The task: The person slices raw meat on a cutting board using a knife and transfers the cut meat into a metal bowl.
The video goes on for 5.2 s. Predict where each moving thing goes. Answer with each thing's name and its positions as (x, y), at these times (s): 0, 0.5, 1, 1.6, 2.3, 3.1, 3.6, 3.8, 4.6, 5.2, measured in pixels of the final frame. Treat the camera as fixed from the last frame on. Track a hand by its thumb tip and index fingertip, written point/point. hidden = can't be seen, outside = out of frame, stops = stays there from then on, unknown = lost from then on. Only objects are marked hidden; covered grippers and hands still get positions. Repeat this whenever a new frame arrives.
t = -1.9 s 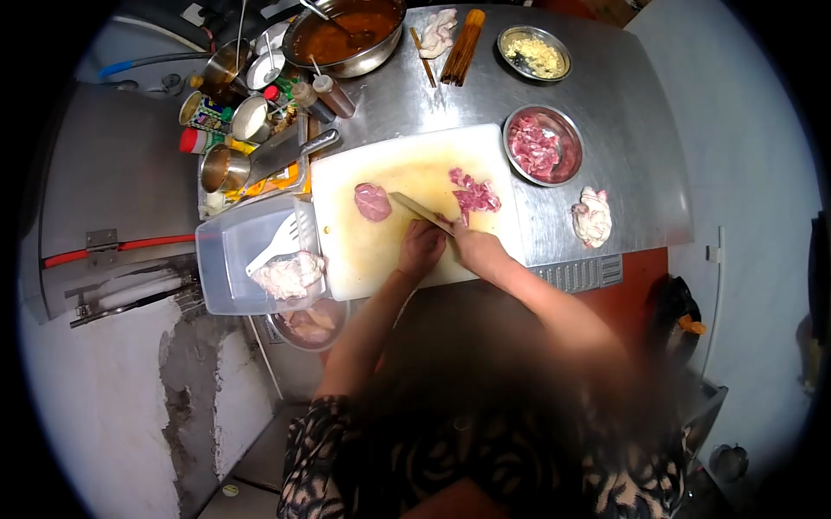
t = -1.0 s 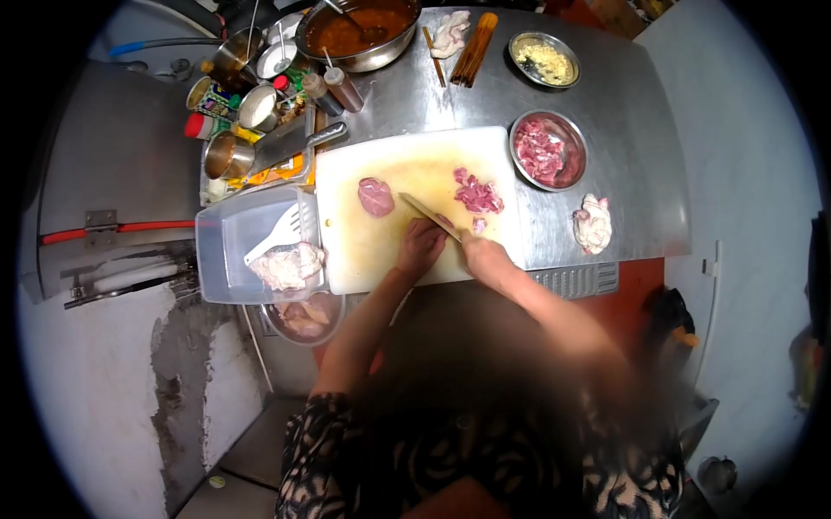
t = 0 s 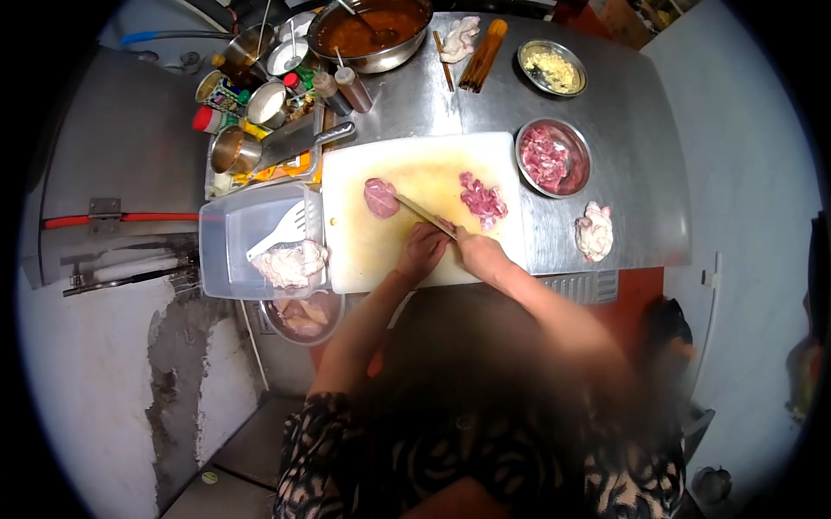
steel cleaver: (423, 213) (480, 208) (428, 217) (469, 209) (426, 212) (425, 212) (473, 233) (481, 212) (463, 232) (459, 231)
left hand: (444, 240)/(445, 236) (445, 240)/(448, 238) (445, 244)/(447, 240) (443, 244)/(450, 238) (436, 235)/(441, 232) (438, 241)/(439, 238) (426, 242)/(435, 231) (442, 241)/(442, 227) stops
right hand: (465, 245)/(462, 235) (501, 247)/(503, 237) (460, 234)/(459, 224) (478, 241)/(476, 233) (454, 227)/(450, 217) (432, 240)/(428, 234) (506, 258)/(508, 252) (510, 243)/(512, 239) (496, 265)/(497, 255) (495, 261)/(493, 253)

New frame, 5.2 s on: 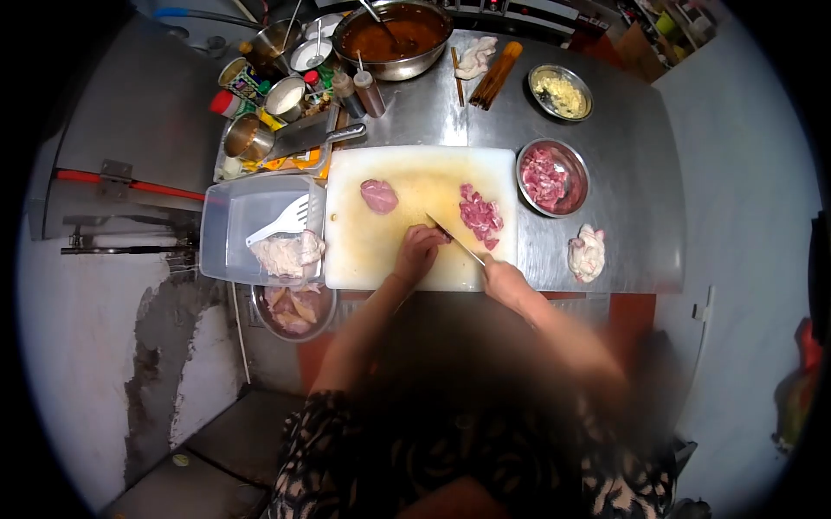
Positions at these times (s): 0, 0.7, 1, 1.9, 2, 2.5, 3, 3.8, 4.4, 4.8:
steel cleaver: (454, 239) (450, 238) (420, 215) (455, 212) (451, 218) (427, 202) (444, 232) (462, 219) (415, 206) (476, 222)
right hand: (486, 271)/(485, 263) (488, 268)/(489, 261) (456, 249)/(455, 243) (476, 245)/(475, 234) (480, 252)/(480, 247) (454, 233)/(457, 226) (475, 267)/(476, 262) (484, 252)/(488, 249) (453, 232)/(454, 223) (500, 259)/(502, 253)

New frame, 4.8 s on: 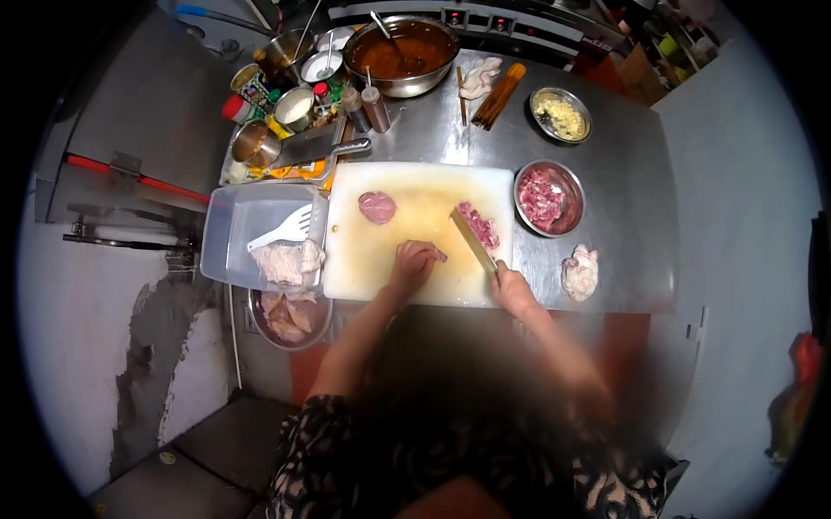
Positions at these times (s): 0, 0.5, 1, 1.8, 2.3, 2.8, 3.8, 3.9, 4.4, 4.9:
steel cleaver: (473, 239) (419, 232) (468, 236) (427, 242) (443, 258) (413, 239) (466, 239) (490, 238) (469, 239) (563, 217)
pile of sliced raw meat: (480, 226) (480, 226) (480, 226) (480, 226) (480, 226) (480, 226) (467, 244) (464, 240) (461, 236) (533, 189)
left hand: (432, 257)/(439, 258) (430, 259)/(434, 256) (430, 260)/(434, 258) (427, 258)/(431, 257) (422, 262)/(428, 262) (421, 262)/(427, 263) (427, 238)/(429, 229) (419, 232)/(418, 219) (470, 237)/(467, 215) (538, 177)/(536, 166)
right hand: (495, 276)/(498, 270) (447, 258)/(450, 255) (490, 272)/(492, 267) (456, 267)/(458, 264) (475, 284)/(474, 272) (441, 261)/(443, 257) (499, 272)/(502, 267) (507, 278)/(511, 274) (463, 280)/(460, 275) (549, 262)/(547, 258)

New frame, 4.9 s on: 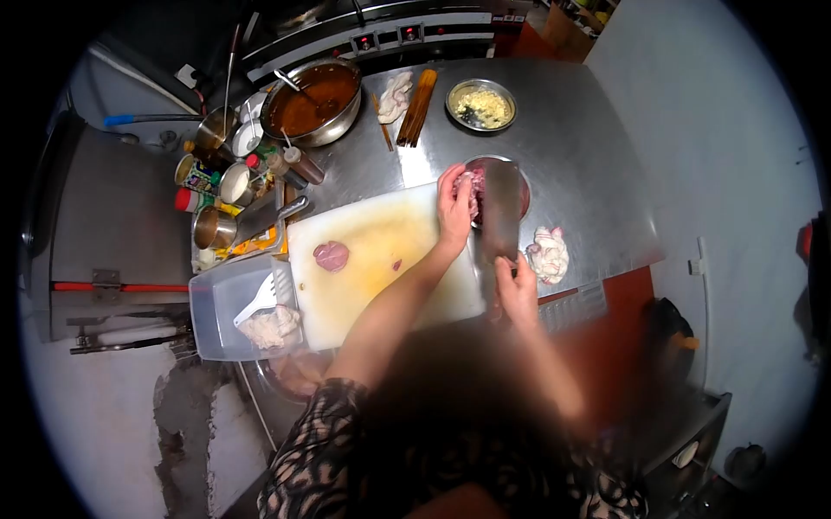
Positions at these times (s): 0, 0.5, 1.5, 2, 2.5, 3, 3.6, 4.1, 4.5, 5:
steel cleaver: (501, 210) (504, 247) (458, 265) (463, 280) (417, 301) (444, 255) (412, 273) (411, 274) (369, 258) (413, 277)
oval piece of raw meat: (331, 256) (331, 256) (331, 256) (331, 256) (331, 256) (376, 268) (403, 277) stops
pile of sliced raw meat: (470, 191) (493, 196) stops
left hand: (464, 181)/(461, 169) (436, 258)/(437, 251) (475, 200)/(473, 192) (491, 221)/(506, 203) (355, 220)/(348, 212) (378, 259)/(371, 249) (407, 291)/(407, 279) stops
right hand: (500, 261)/(498, 256) (513, 285)/(510, 285) (484, 301)/(487, 297) (477, 301)/(480, 301) (462, 314)/(463, 310) (467, 282)/(470, 281) (449, 290)/(451, 286) (458, 290)/(456, 285) (414, 272)/(405, 259) (459, 292)/(457, 286)

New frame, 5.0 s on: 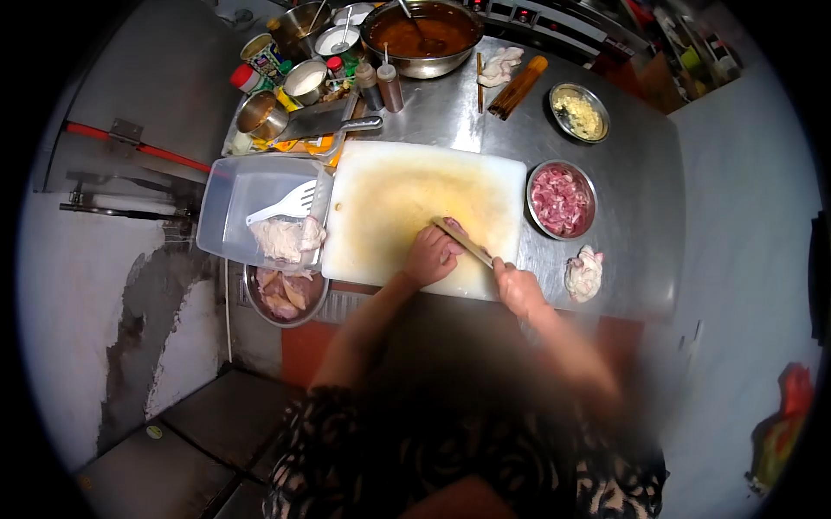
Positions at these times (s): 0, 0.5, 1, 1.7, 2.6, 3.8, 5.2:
steel cleaver: (462, 241) (433, 217) (450, 193) (427, 210) (438, 223) (459, 243) (444, 240)
right hand: (501, 274)/(501, 268) (470, 249)/(472, 232) (476, 223)/(482, 221) (461, 239)/(463, 229) (475, 249)/(472, 236) (498, 272)/(496, 265) (483, 271)/(478, 258)

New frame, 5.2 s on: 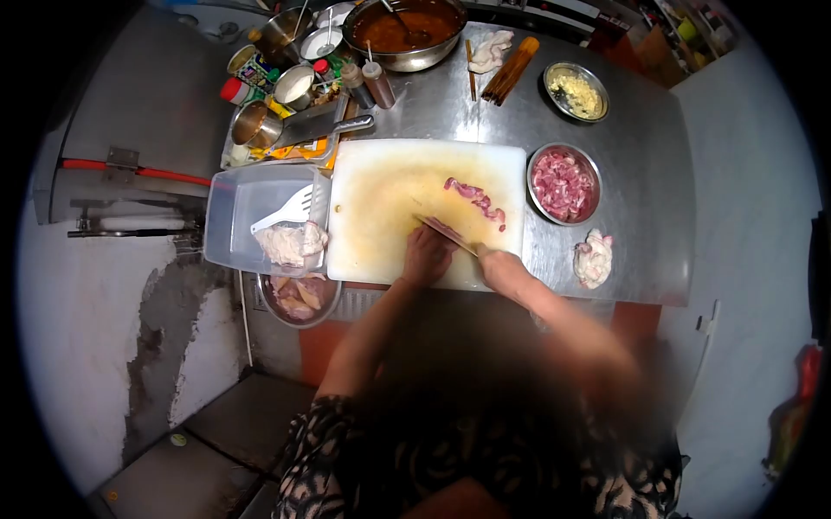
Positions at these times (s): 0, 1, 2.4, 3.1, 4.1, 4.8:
steel cleaver: (445, 234) (472, 220) (414, 210) (409, 214) (445, 211) (397, 217)
left hand: (449, 248)/(454, 238) (435, 238)/(430, 246) (437, 248)/(446, 240) (436, 248)/(443, 239) stops
right hand: (486, 263)/(481, 250) (495, 253)/(497, 248) (457, 240)/(457, 234) (452, 243)/(451, 234) (478, 243)/(474, 231) (442, 242)/(439, 227)

